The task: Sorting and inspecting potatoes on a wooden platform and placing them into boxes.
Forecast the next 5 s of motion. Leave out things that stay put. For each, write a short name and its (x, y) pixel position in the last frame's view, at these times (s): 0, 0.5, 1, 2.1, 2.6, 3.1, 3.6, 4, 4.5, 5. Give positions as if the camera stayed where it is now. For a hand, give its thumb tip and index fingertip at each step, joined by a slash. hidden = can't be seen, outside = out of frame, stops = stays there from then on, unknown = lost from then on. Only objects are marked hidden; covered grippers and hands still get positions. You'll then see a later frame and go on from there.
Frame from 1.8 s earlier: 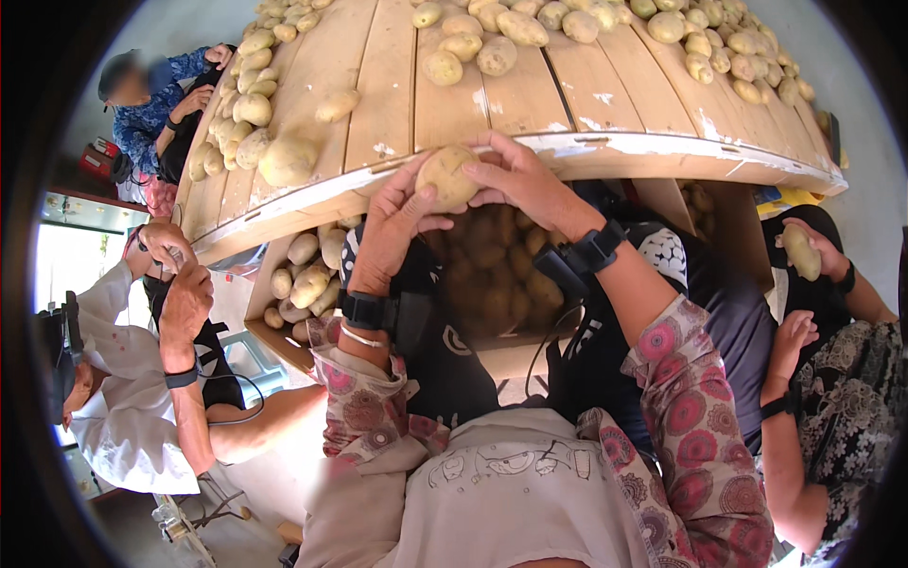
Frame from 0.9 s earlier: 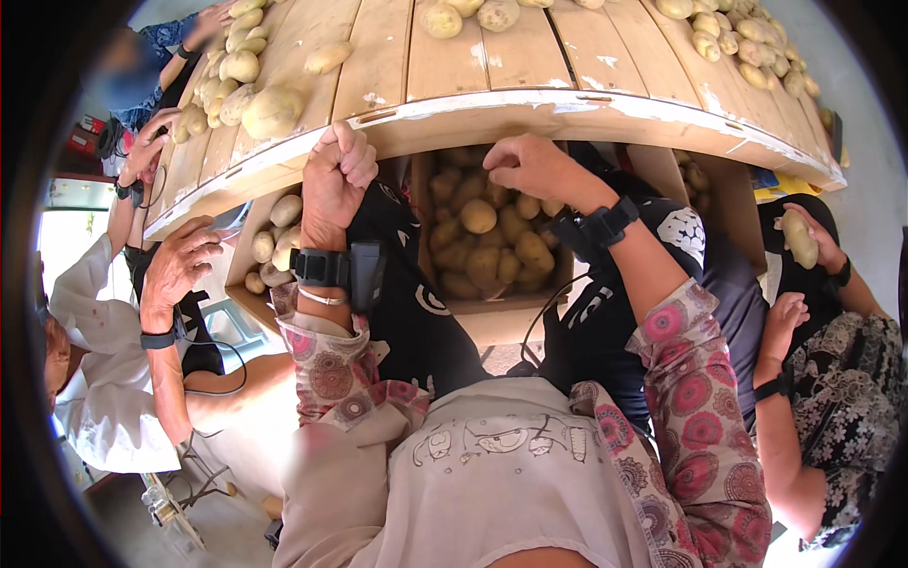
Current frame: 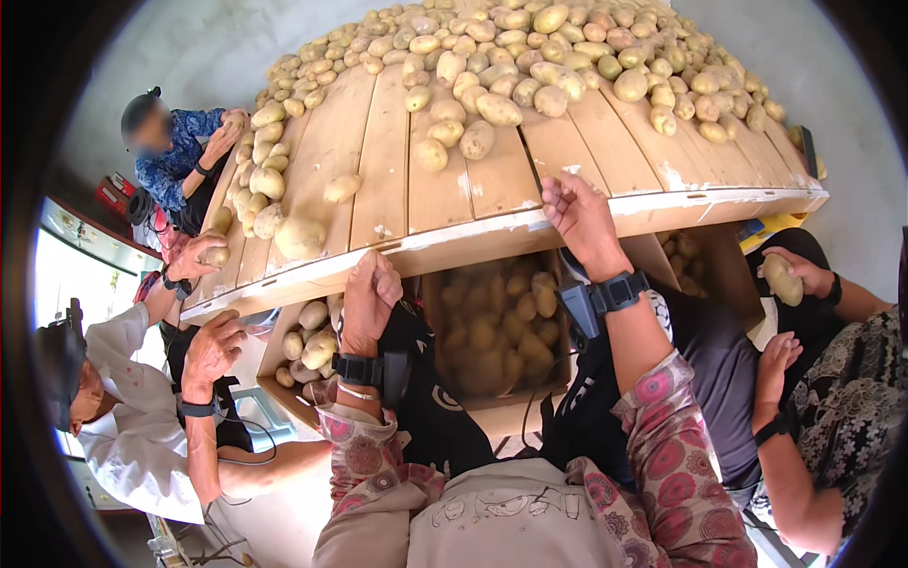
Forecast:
oval yellow potato: (431, 155) (431, 155) (431, 155) (432, 175) (446, 284) (478, 373) (493, 381) hidden hidden hidden
left hand: (373, 255)/(383, 266) (399, 273)/(395, 266) (398, 273)/(399, 264) (436, 174)/(437, 163) (412, 268)/(443, 272) (465, 358)/(473, 361) (437, 354)/(442, 345) (282, 360)/(275, 349) (238, 489)/(222, 484) (144, 496)/(139, 469)
right hand: (565, 174)/(559, 176) (525, 199)/(523, 187) (509, 206)/(509, 201) (507, 209)/(505, 206) (550, 169)/(538, 172) (608, 139)/(597, 147) (598, 135)/(582, 143) (427, 401)/(398, 369) (364, 463)/(366, 457) (317, 553)/(338, 559)

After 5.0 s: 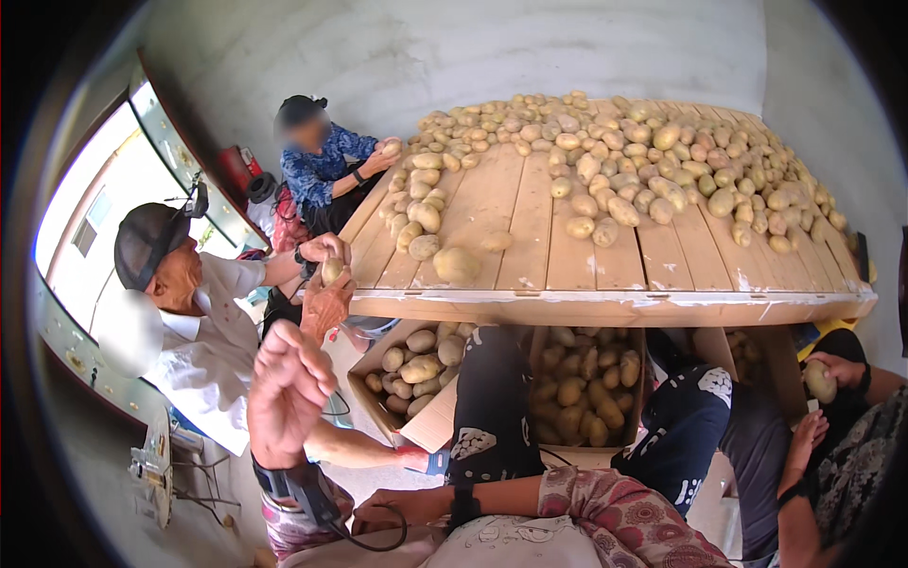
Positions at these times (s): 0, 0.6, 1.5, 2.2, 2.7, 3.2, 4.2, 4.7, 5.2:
oblong speckled potato: (604, 231) (604, 231) (604, 231) (604, 231) (604, 231) (604, 231) (585, 239) (588, 246) (589, 254)
round tan potato: (661, 210) (661, 210) (661, 210) (661, 210) (661, 210) (661, 210) (640, 234) (627, 243) (619, 250)
small yellow potato: (580, 226) (580, 226) (580, 226) (580, 226) (580, 226) (580, 226) (554, 228) (536, 217) (536, 217)
large long potato: (670, 193) (670, 193) (670, 193) (670, 193) (670, 193) (670, 193) (627, 201) (619, 212) (620, 213)
oval tan potato: (623, 212) (623, 212) (623, 212) (623, 212) (623, 212) (623, 212) (591, 220) (578, 220) (578, 220)
small dusky potato: (644, 200) (644, 200) (644, 200) (644, 200) (644, 200) (644, 200) (614, 220) (601, 227) (601, 227)
left hand: (286, 359)/(293, 340) (442, 271)/(441, 261) (524, 315)/(526, 310) (552, 275)/(554, 263) (582, 266)/(583, 261) (572, 269)/(574, 266) (584, 276)/(580, 231) (582, 272)/(580, 250) (594, 273)/(579, 243)
right hand: (363, 513)/(378, 526) (512, 464)/(514, 465) (558, 461)/(563, 459) (639, 242)/(633, 242) (624, 256)/(619, 252) (609, 253)/(605, 239) (625, 212)/(634, 195) (628, 216)/(640, 198) (621, 249)/(627, 233)

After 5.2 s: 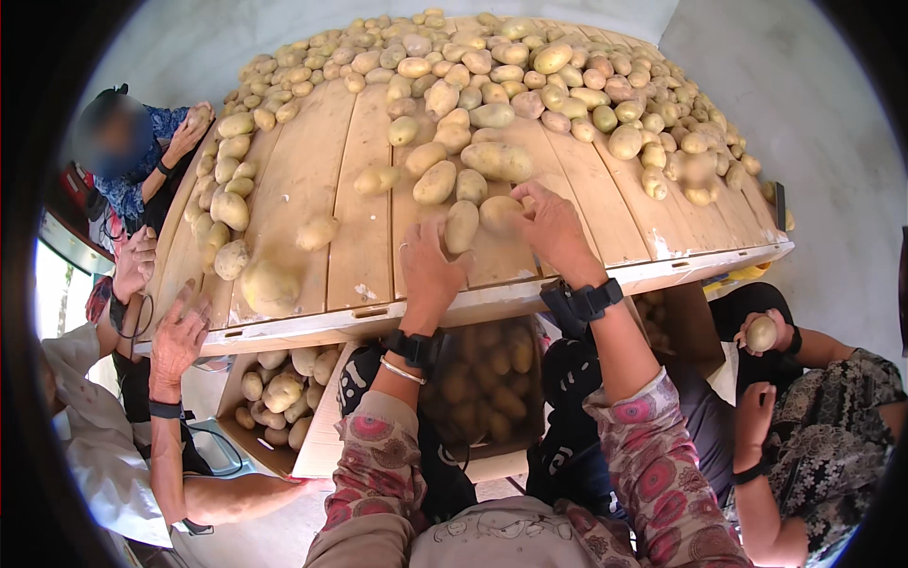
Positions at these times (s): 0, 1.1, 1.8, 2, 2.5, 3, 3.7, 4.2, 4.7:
oblong speckled potato: (460, 227) (452, 254) (445, 262) (451, 264) (458, 266) (436, 269) (382, 271) (422, 299) (454, 422)
round tan potato: (501, 214) (500, 252) (509, 251) (507, 253) (507, 254) (493, 260) (516, 234) (510, 232) hidden
left hand: (470, 257)/(445, 216) (486, 281)/(459, 219) (413, 244)/(449, 243) (428, 251)/(463, 251) (473, 277)/(469, 250) (466, 284)/(446, 247) (352, 256)/(384, 239) (390, 269)/(429, 256) (467, 411)/(479, 399)
right hand: (508, 223)/(515, 194) (498, 272)/(514, 241) (519, 214)/(499, 213) (524, 214)/(498, 216) (549, 207)/(495, 203) (518, 222)/(476, 235) (517, 240)/(524, 217) (501, 250)/(522, 208) (494, 250)/(515, 213)

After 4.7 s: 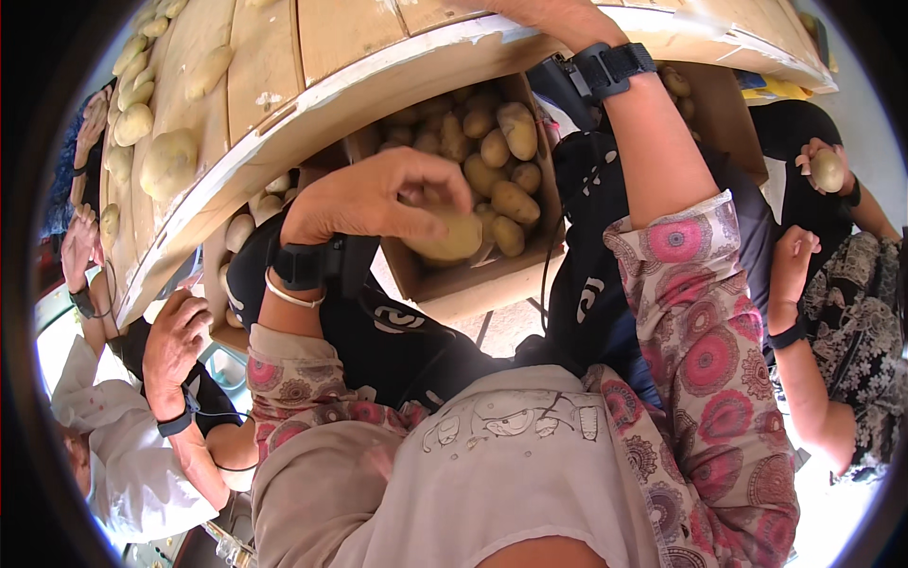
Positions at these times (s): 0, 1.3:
oblong speckled potato: (443, 231) (482, 221)
left hand: (460, 209)/(481, 189) outside

